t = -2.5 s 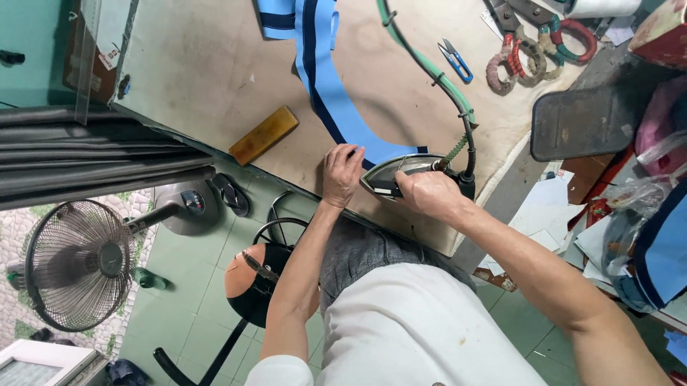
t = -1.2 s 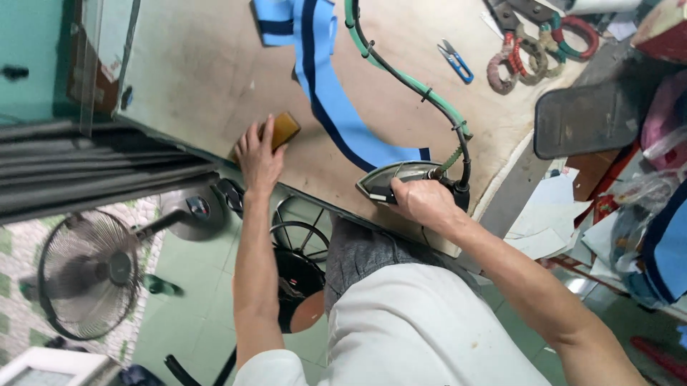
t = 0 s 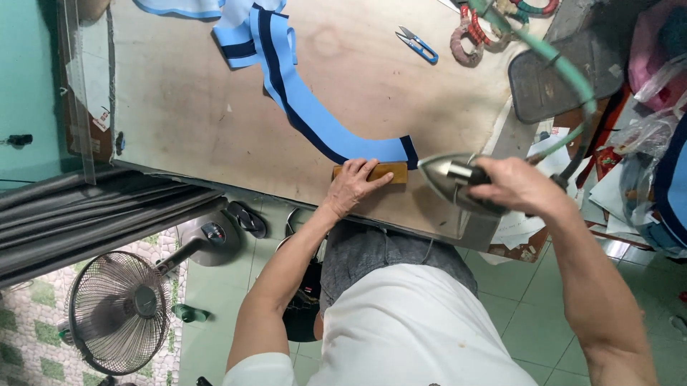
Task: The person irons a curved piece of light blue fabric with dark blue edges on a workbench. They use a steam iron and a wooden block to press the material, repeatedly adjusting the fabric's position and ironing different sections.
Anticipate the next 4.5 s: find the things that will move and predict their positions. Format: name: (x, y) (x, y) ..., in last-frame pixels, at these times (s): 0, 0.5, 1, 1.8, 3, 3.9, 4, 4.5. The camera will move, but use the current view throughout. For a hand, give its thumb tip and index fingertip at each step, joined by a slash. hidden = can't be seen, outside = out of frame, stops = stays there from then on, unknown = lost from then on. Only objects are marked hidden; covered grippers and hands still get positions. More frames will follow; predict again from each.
steam iron with green hose: (468, 181) (404, 136) (430, 173) (451, 194) (541, 89) (543, 100) stops
yellow-brown wooden block: (370, 174) (375, 188) (349, 206) (384, 160) (291, 162) (193, 145) stops
curved light blue fabric with navy edges: (317, 121) (317, 121) (317, 121) (317, 121) (317, 121) (310, 132) (317, 139) (387, 176)
left hand: (373, 176)/(392, 174) (381, 193)/(398, 189) (354, 213)/(369, 203) (391, 166)/(406, 156) (296, 169)/(293, 156) (341, 159)/(337, 160) (355, 168)/(350, 169) (350, 138)/(358, 134)
right hand: (470, 194)/(472, 186) (386, 154)/(396, 135) (412, 192)/(424, 179) (439, 210)/(448, 199) (534, 82)/(552, 79) (409, 161)/(422, 155) (420, 162)/(433, 154) (449, 152)/(457, 144)

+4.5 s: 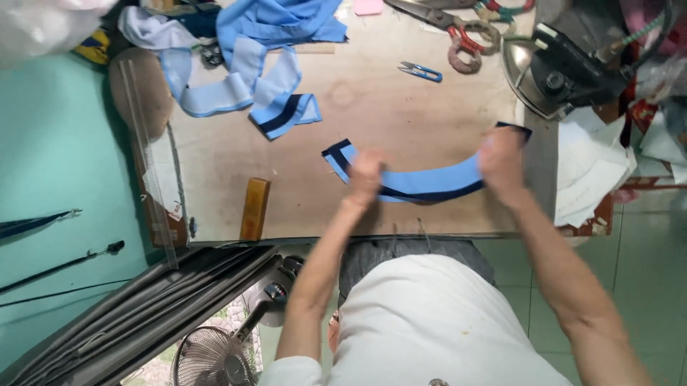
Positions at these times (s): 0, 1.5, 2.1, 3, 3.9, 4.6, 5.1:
steam iron with green hose: (555, 75) (555, 75) (534, 69) (419, 178) (398, 182) (395, 183) (387, 185)
curved light blue fabric with navy edges: (427, 184) (421, 187) (415, 187) (408, 187) (407, 185) (416, 182) (412, 184)
left hand: (381, 164)/(387, 158) (389, 202)/(388, 201) (377, 199)/(383, 200) (363, 188)/(367, 183) (350, 189)/(348, 192) (329, 161)/(325, 159) (343, 177)/(347, 172)
right hand: (477, 148)/(482, 138) (450, 157)/(446, 150) (529, 60)/(541, 39) (414, 199)/(406, 181) (388, 198)/(386, 182) (379, 199)/(386, 181) (376, 202)/(378, 187)

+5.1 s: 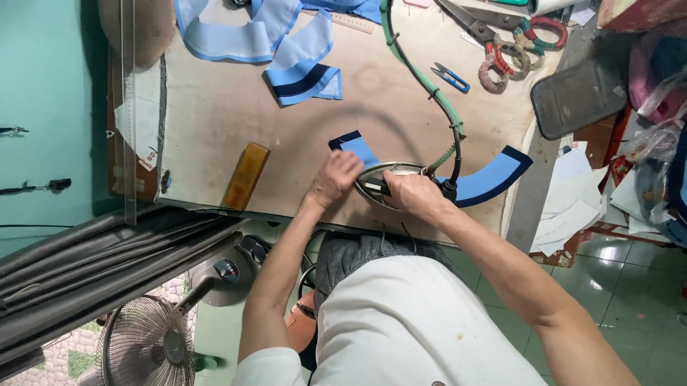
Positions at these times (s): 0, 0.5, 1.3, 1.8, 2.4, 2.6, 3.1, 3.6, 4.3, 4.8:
steam iron with green hose: (403, 186) (411, 209) (396, 183) (383, 176) (372, 174) (370, 180) (371, 163) (360, 156) (347, 146) (353, 173)
left hand: (357, 167)/(362, 163) (343, 174)/(358, 171) (344, 145)/(335, 140) (340, 138)/(338, 133) (334, 141)/(337, 138) (339, 152)/(342, 148) (332, 153)/(337, 149) (324, 152)/(326, 149) (300, 163)/(303, 159) (265, 144)/(258, 134)
right hand: (386, 199)/(392, 185) (399, 221)/(405, 208) (383, 195)/(391, 179) (366, 185)/(379, 170) (356, 182)/(367, 168) (356, 190)/(368, 175) (358, 159)/(380, 158) (348, 160)/(363, 149) (335, 146)/(349, 136) (335, 180)/(343, 171)

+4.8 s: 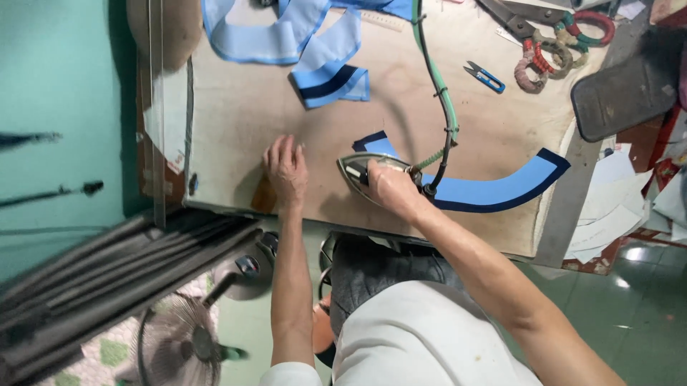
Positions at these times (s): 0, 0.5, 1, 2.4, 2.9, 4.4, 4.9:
steam iron with green hose: (383, 179) (381, 192) (378, 209) (429, 182) (425, 186) (408, 187) (403, 191)
yellow-brown wooden block: (274, 180) (291, 158) (361, 150) (295, 164) stops
left hand: (294, 149)/(287, 139) (301, 163)/(305, 142) (362, 160)/(377, 165) (387, 202)/(389, 186) (379, 195)/(381, 188) (365, 160)/(374, 153) (365, 155)/(371, 149)
right hand: (364, 186)/(373, 177) (366, 201)/(372, 194) (355, 223)/(367, 211) (408, 187)/(422, 176) (405, 196)/(418, 183) (388, 190)/(405, 178) (389, 197)/(404, 186)

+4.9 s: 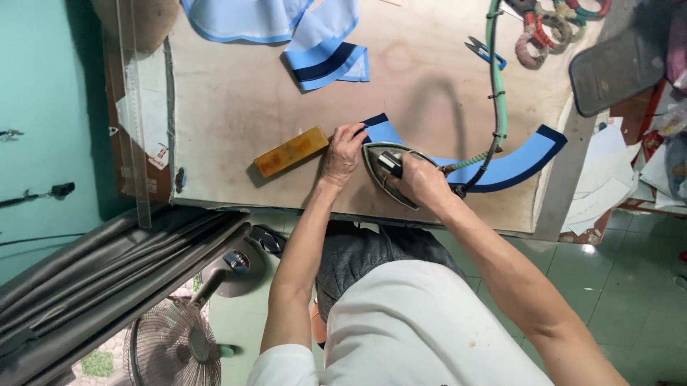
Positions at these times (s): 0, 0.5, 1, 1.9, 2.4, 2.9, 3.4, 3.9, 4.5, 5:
steam iron with green hose: (405, 174) (402, 186) (404, 197) (475, 207) (438, 166) (429, 181) (413, 172) (408, 175) (409, 195) (446, 216)
yellow-brown wooden block: (291, 152) (291, 152) (348, 134) (361, 160) (302, 165) (279, 151) stops
left hand: (361, 139)/(367, 133) (336, 144)/(335, 126) (361, 146)/(379, 136) (371, 177)/(383, 177) (317, 175)/(334, 168) (367, 135)/(355, 119) (366, 131)/(358, 123) (371, 133)/(362, 125) (381, 144)/(382, 143) (389, 161)/(391, 155)
right hand: (390, 181)/(405, 169) (384, 196)/(398, 185) (383, 210)/(396, 199) (452, 211)/(466, 209) (418, 176)/(433, 165) (415, 187)/(426, 172) (400, 178)/(411, 163) (398, 181)/(408, 164) (395, 208)/(403, 196) (442, 227)/(447, 212)

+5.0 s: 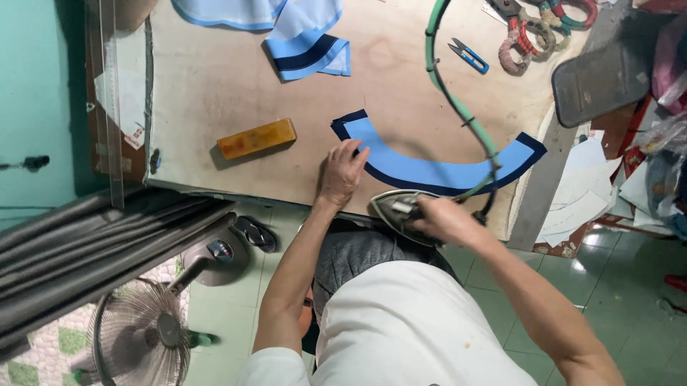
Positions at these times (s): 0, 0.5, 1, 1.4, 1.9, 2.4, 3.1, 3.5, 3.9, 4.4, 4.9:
steam iron with green hose: (419, 217) (438, 170) (419, 170) (395, 165) (387, 167) (388, 180) (407, 202) (414, 214) (426, 230) (481, 194) (427, 171)
yellow-brown wooden block: (257, 139) (257, 139) (257, 139) (257, 139) (257, 139) (257, 139) (305, 135) (392, 150) (382, 164) (372, 177) (355, 190)
left hand: (367, 158)/(369, 152) (392, 202)/(394, 179) (371, 191)/(376, 176) (349, 121)/(337, 117) (349, 122)/(340, 115) (310, 124)/(309, 112) (305, 152)/(314, 121) (390, 161)/(407, 155) (381, 173)/(395, 174) (371, 188)/(386, 185) (353, 198)/(370, 198)
right hand: (414, 228)/(420, 213) (422, 184)/(432, 167) (402, 181)/(415, 167) (379, 171)/(393, 158) (376, 171)/(390, 159) (375, 187)/(388, 176) (389, 219)/(401, 209) (393, 225)/(405, 216) (408, 246)/(417, 234) (458, 200)/(474, 197) (411, 189)/(419, 171)

